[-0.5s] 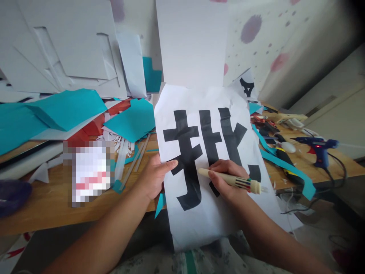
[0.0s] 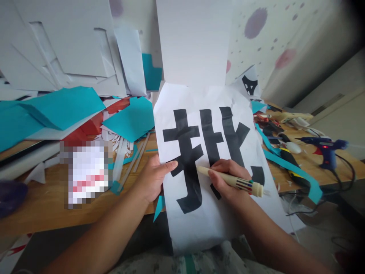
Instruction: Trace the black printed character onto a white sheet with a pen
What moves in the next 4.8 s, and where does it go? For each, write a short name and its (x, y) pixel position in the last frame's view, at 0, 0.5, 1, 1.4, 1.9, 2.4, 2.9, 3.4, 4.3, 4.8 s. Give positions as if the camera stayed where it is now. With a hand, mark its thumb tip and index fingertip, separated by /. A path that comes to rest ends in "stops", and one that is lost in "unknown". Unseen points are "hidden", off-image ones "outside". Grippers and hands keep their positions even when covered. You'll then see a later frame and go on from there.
cream multicolor pen: (231, 180) (232, 180) (230, 178) (229, 177) (229, 178) (229, 178) (229, 178) (228, 178) (234, 174) (234, 173)
right hand: (209, 172)/(213, 177) (209, 173)/(212, 178) (207, 171)/(212, 174) (208, 170)/(212, 172) (208, 170)/(212, 174) (207, 170)/(212, 173) (208, 169)/(212, 172) (208, 168)/(213, 172) (214, 161)/(217, 167) (214, 160)/(217, 166)

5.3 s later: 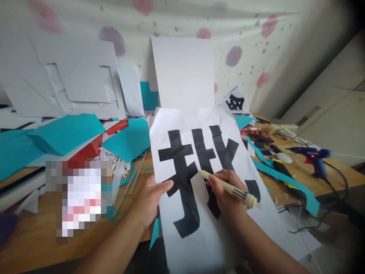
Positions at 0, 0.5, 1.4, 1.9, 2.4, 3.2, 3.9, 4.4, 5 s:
cream multicolor pen: (228, 187) (229, 174) (225, 172) (227, 173) (227, 172) (228, 173) (229, 173) (223, 178) (221, 180)
right hand: (210, 177)/(214, 184) (211, 164)/(216, 170) (207, 165)/(212, 169) (209, 165)/(212, 169) (209, 165)/(214, 172) (209, 167)/(215, 174) (211, 168)/(215, 175) (204, 171)/(211, 175) (200, 173)/(204, 176)

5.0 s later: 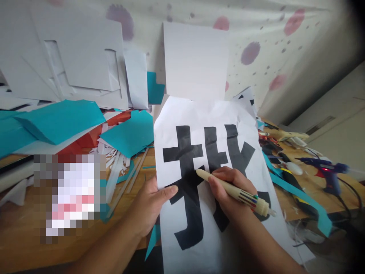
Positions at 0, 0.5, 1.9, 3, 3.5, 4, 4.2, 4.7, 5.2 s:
cream multicolor pen: (233, 190) (232, 191) (238, 187) (232, 179) (230, 174) stops
left hand: (179, 184)/(180, 170) (180, 184)/(180, 170) (179, 184)/(180, 170) (181, 158)/(178, 149) (181, 158)/(179, 146) (181, 158)/(180, 148) (181, 157)/(180, 146) (181, 158)/(180, 150) (182, 159)/(180, 149)
right hand: (208, 178)/(213, 183) (209, 179)/(214, 183) (216, 170)/(222, 180) (211, 167)/(216, 171) (207, 163)/(214, 169) (205, 162)/(211, 170) (207, 163)/(212, 169) (208, 163)/(212, 170) (207, 165)/(212, 174)

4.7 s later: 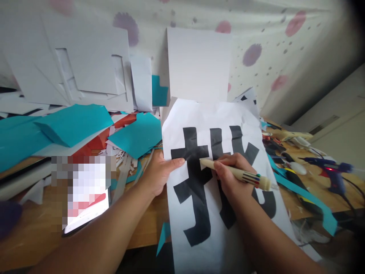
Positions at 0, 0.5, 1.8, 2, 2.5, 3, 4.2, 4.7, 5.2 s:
cream multicolor pen: (236, 174) (235, 175) (236, 175) (236, 175) (236, 177) (240, 177) (247, 158) (242, 156) (242, 156)
left hand: (189, 159)/(186, 151) (189, 160)/(187, 150) (188, 159)/(186, 145) (188, 159)/(185, 143) (188, 159)/(186, 146) (188, 158)/(184, 145) (187, 157)/(183, 144) (187, 157)/(183, 145) (187, 157)/(183, 141)
right hand: (214, 163)/(219, 171) (214, 166)/(219, 174) (214, 164)/(218, 171) (213, 162)/(217, 170) (213, 163)/(217, 170) (217, 163)/(220, 170) (226, 148)/(231, 156) (222, 146)/(228, 154) (223, 146)/(229, 154)

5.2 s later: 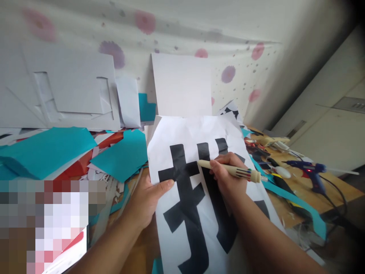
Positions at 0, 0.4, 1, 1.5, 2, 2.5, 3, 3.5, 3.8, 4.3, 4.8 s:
cream multicolor pen: (230, 170) (230, 170) (232, 172) (233, 173) (209, 154) (214, 151) (214, 151) (214, 153) (216, 155) stops
paper with black printed character: (214, 197) (213, 197) (214, 197) (213, 198) (212, 196) (209, 192) stops
left hand: (177, 177)/(173, 159) (177, 178)/(174, 160) (177, 179)/(175, 163) (177, 178)/(174, 163) (176, 178)/(175, 167) (176, 179)/(178, 172) stops
right hand: (211, 161)/(217, 170) (211, 163)/(217, 170) (212, 165)/(218, 173) (214, 166)/(220, 174) (189, 149)/(195, 153) (196, 145)/(202, 151) (195, 145)/(199, 152) (196, 146)/(201, 154) (197, 148)/(202, 156) (196, 151)/(202, 158) (198, 154)/(203, 160)

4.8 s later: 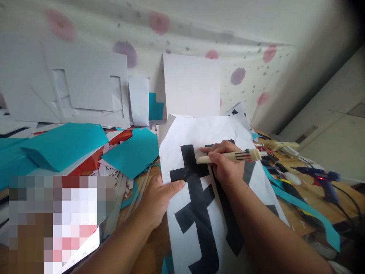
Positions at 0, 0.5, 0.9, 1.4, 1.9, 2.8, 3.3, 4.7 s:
cream multicolor pen: (229, 158) (235, 153) (238, 176) (237, 174) (238, 175) (241, 175) (244, 173) (221, 184)
right hand: (211, 154)/(216, 161) (219, 149)/(225, 157) (218, 166)/(222, 173) (215, 163)/(221, 171) (216, 164)/(221, 172) (221, 162)/(225, 172) (224, 160)/(229, 172) (197, 183)/(198, 163)

